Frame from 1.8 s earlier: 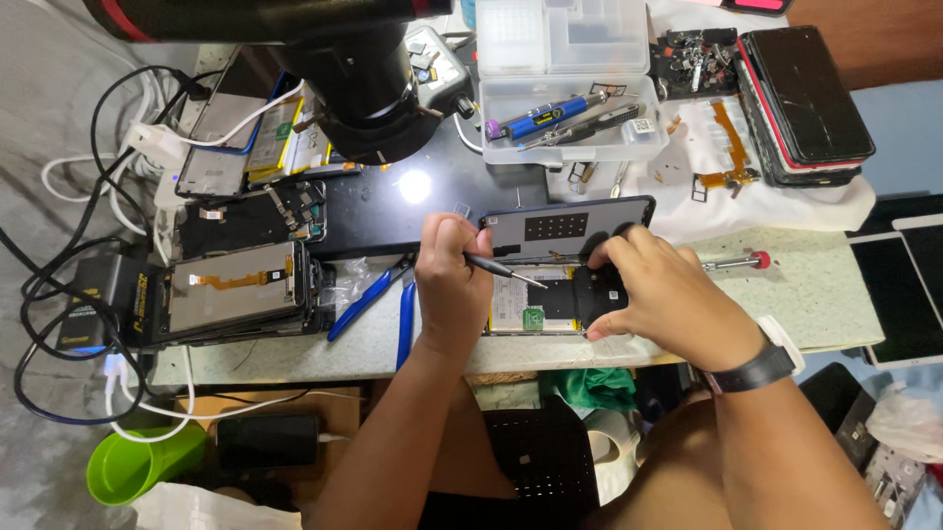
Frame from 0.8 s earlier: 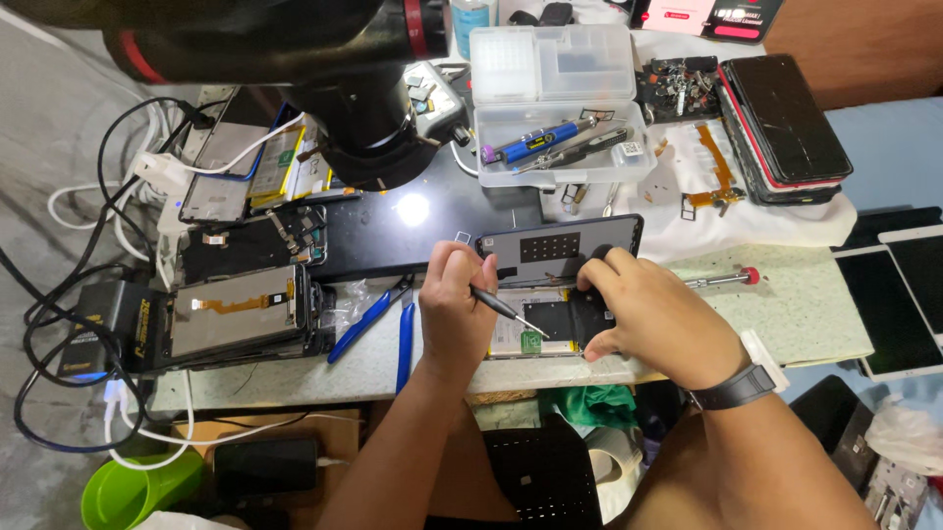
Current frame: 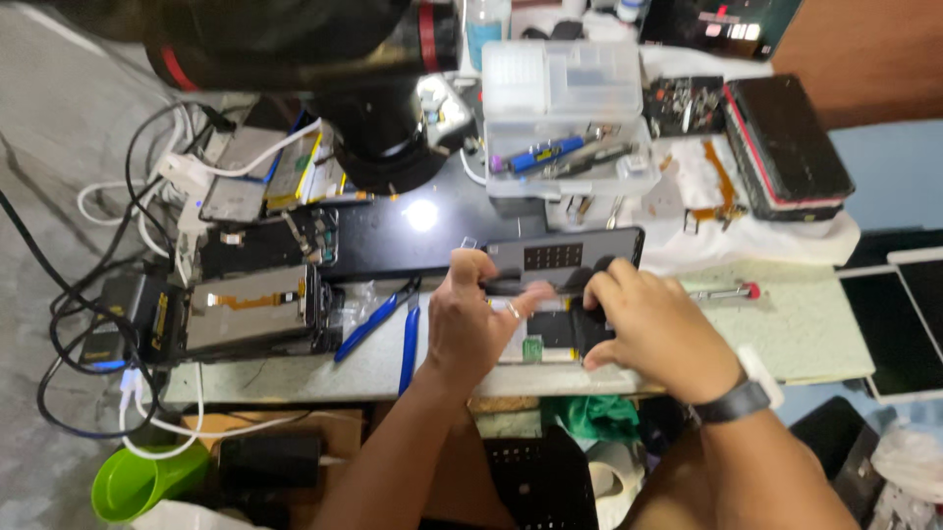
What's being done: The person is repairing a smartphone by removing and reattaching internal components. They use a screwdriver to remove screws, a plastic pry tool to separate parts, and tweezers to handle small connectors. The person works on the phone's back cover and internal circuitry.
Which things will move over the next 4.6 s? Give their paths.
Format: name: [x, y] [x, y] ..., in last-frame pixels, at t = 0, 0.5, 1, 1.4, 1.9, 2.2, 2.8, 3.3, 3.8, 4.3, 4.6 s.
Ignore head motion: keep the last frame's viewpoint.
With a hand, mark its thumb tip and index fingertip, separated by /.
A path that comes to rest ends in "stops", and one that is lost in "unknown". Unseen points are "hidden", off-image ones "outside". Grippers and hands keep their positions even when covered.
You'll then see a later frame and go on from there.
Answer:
black tweezers: [488, 291] [524, 163] [512, 176] [519, 180] [534, 162] [534, 173] [525, 208] hidden hidden hidden hidden
purple-capped screwdriver: [528, 153] [528, 153] [528, 153] [528, 153] [528, 153] [535, 154] [565, 81] [749, 148] [684, 234] [557, 411] [529, 421]
left hand: [536, 280]/[488, 277] [518, 167]/[524, 155] [514, 187]/[515, 187] [520, 202]/[520, 190] [537, 191]/[535, 176] [535, 199]/[534, 191] [534, 190]/[535, 177] [560, 176]/[563, 168] [643, 251]/[639, 203] [540, 412]/[538, 373] [519, 426]/[505, 391]
right hand: [590, 363]/[590, 298] [634, 220]/[644, 197] [595, 147]/[590, 134] [593, 123]/[587, 115] [587, 163]/[573, 148] [576, 134]/[567, 140] [614, 96]/[607, 101] [739, 188]/[715, 193] [686, 283]/[681, 281] [608, 438]/[591, 415] [610, 450]/[586, 406]

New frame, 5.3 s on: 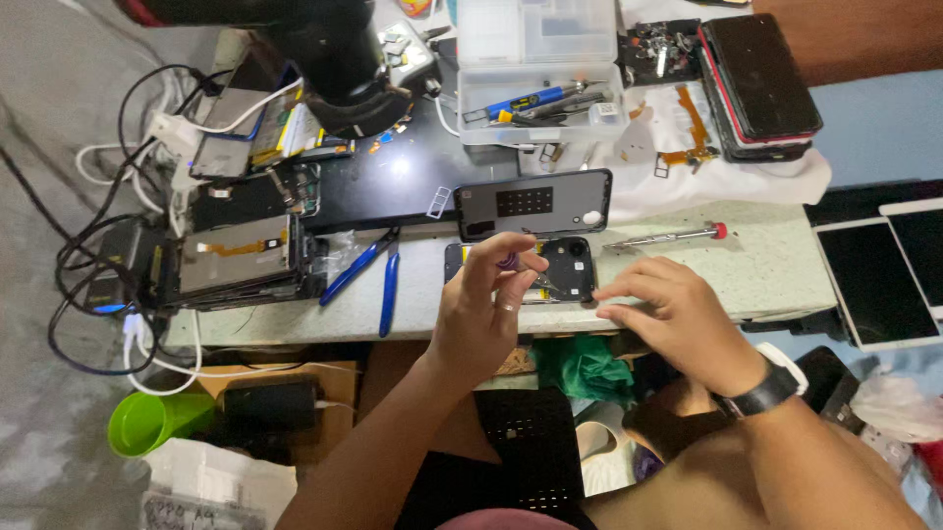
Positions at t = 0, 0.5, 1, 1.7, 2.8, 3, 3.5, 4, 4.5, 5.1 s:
opened smartphone with exposed battery: [530, 272] [504, 274] [505, 275] [500, 272] [488, 267] [489, 267] [474, 259] [471, 259] [522, 276] [523, 273]
purple-capped screwdriver: [536, 275] [578, 265] [590, 269] [598, 253] hidden hidden hidden hidden [578, 75] [579, 74]
left hand: [529, 272]/[525, 239] [573, 274]/[579, 240] [572, 286]/[601, 250] [588, 268]/[611, 236] [590, 287]/[607, 266] [581, 297]/[613, 281] [603, 285]/[602, 267] [606, 285]/[597, 266] [550, 84]/[560, 77] [552, 112]/[556, 121]
right hand: [608, 314]/[606, 299] [604, 308]/[596, 286] [604, 308]/[597, 286] [606, 310]/[598, 288] [596, 299]/[586, 283] [592, 300]/[595, 287] [597, 300]/[602, 284] [599, 298]/[597, 281] [599, 305]/[594, 289] [600, 302]/[596, 294]

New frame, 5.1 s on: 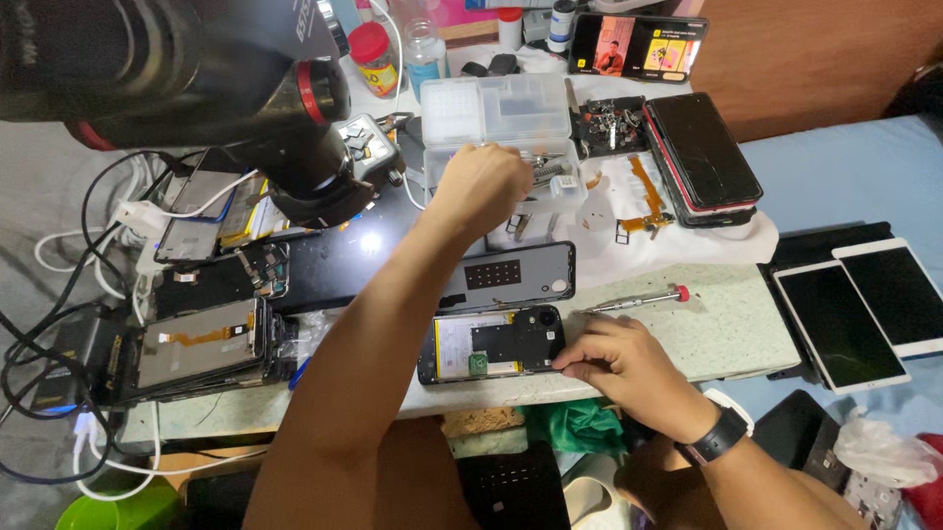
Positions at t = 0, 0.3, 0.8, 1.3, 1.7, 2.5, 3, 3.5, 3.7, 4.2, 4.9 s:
opened smartphone with exposed battery: [492, 344] [493, 345] [495, 346] [494, 350] [496, 353] [452, 348] [450, 346] stops
black tweezers: hidden hidden hidden [549, 148] [557, 347] hidden hidden hidden hidden hidden hidden
purple-capped screwdriver: [530, 159] hidden hidden hidden [474, 155] stops
left hand: [510, 187]/[515, 195] [522, 170]/[520, 176] [519, 162]/[516, 159] [560, 155]/[556, 143] [552, 364]/[550, 356] [527, 363]/[552, 351] [533, 360]/[555, 349] [543, 362]/[567, 347] [540, 372]/[568, 358] [543, 374]/[570, 364] [545, 367]/[562, 353]
right hand: [568, 374]/[563, 366] [566, 375]/[561, 367] [568, 376]/[561, 366] [569, 371]/[563, 362] [576, 356]/[574, 353] [574, 365]/[564, 351] [571, 367]/[564, 348] [569, 366]/[565, 349] [569, 365]/[570, 350] [571, 366]/[570, 353] [568, 366]/[565, 347]

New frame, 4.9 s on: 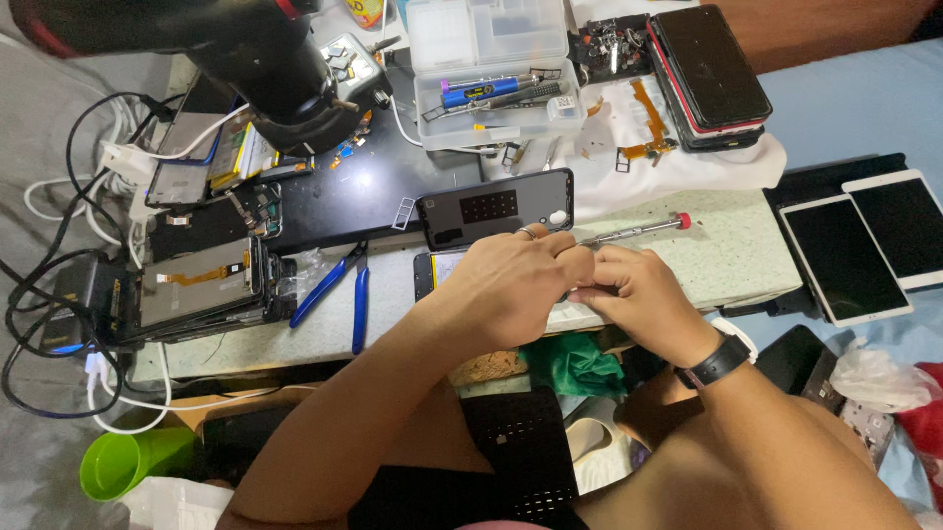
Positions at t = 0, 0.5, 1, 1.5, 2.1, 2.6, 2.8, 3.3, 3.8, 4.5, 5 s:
opened smartphone with exposed battery: [449, 271] [446, 272] [529, 280] [496, 278] [491, 274] [491, 274] [491, 275] [498, 282] [509, 283] [514, 288] [501, 289]
black tweezers: hidden hidden hidden [486, 257] [490, 243] [492, 239] [490, 242] [500, 246] [495, 195] [587, 230] [583, 190]
left hand: [552, 293]/[569, 278] [570, 287]/[570, 271] [550, 276]/[548, 266] [477, 264]/[473, 253] [457, 249]/[474, 242] [456, 249]/[479, 230] [455, 250]/[477, 233] [464, 249]/[487, 235] [506, 250]/[495, 216] [535, 255]/[561, 223] [551, 224]/[561, 194]
right hand: [574, 298]/[571, 280] [578, 298]/[583, 282] [578, 297]/[569, 263] [553, 312]/[558, 240] [549, 313]/[542, 242] [548, 316]/[537, 241] [551, 317]/[538, 241] [554, 318]/[545, 245] [556, 317]/[546, 243] [553, 315]/[552, 263] [553, 314]/[553, 233]

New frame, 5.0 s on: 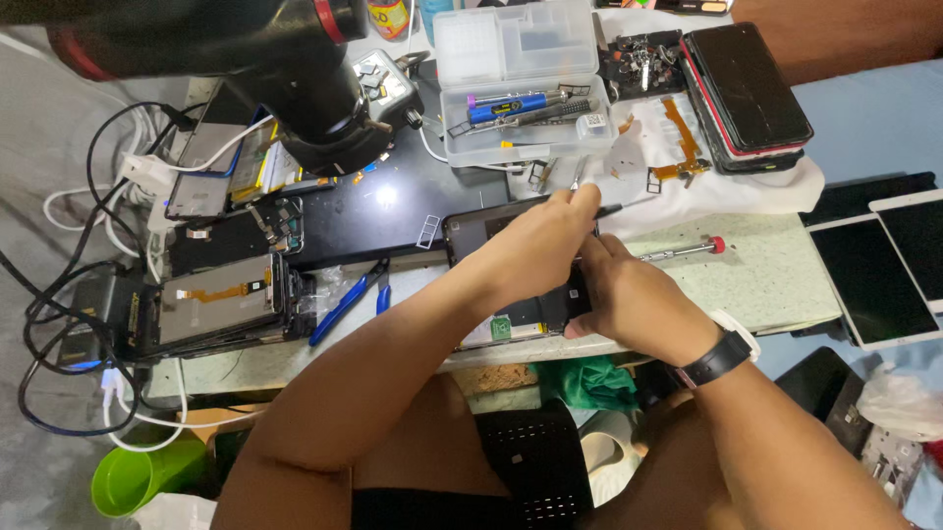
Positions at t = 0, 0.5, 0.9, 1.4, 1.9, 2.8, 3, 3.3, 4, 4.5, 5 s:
opened smartphone with exposed battery: [523, 314] [514, 310] [508, 311] [501, 311] [501, 313] [509, 308] [512, 307] stops
black tweezers: [606, 211] [448, 226] [445, 236] [456, 309] [464, 318] [469, 318] [471, 318] [473, 314] [473, 310] [506, 150] [549, 123]
left hand: [572, 244]/[583, 214] [459, 265]/[434, 231] [456, 264]/[433, 238] [472, 308]/[453, 303] [479, 310]/[460, 309] [479, 317]/[471, 308] [481, 315]/[473, 306] [477, 318]/[473, 307] [490, 314]/[474, 307] [494, 169]/[494, 151] [518, 126]/[526, 123]
right hand: [573, 336]/[574, 253] [570, 342]/[568, 269] [564, 340]/[563, 275] [523, 326]/[537, 308] [513, 317]/[525, 308] [539, 308]/[553, 291] [558, 293]/[563, 282] [565, 291]/[568, 282] [560, 294]/[552, 281] [544, 303]/[556, 290] [547, 304]/[555, 288]

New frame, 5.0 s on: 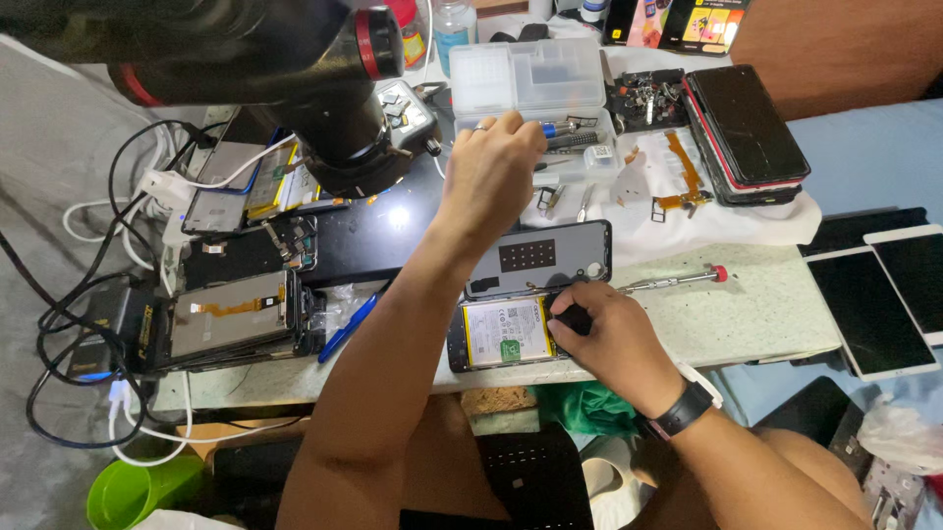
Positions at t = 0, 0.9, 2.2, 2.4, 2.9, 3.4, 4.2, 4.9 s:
opened smartphone with exposed battery: [525, 330] [542, 338] [527, 333] stops
black tweezers: [560, 152] [532, 158] stops
flat metal pry tool: [585, 203] [630, 152] [587, 217] [568, 276] [574, 319] [454, 327] [473, 365] [465, 363]
left hand: [529, 154]/[536, 151] [610, 179]/[609, 180] [542, 248]/[555, 231] [523, 311]/[531, 292] [537, 367]/[549, 343] [495, 336]/[494, 326] [513, 353]/[508, 344] [509, 349]/[504, 341]
right hand: [554, 325]/[561, 309] [556, 332]/[564, 320] [562, 326]/[563, 310] [569, 319]/[568, 298] [620, 267]/[598, 282] [747, 152]/[745, 157] [724, 40]/[684, 41] [730, 25]/[696, 24]

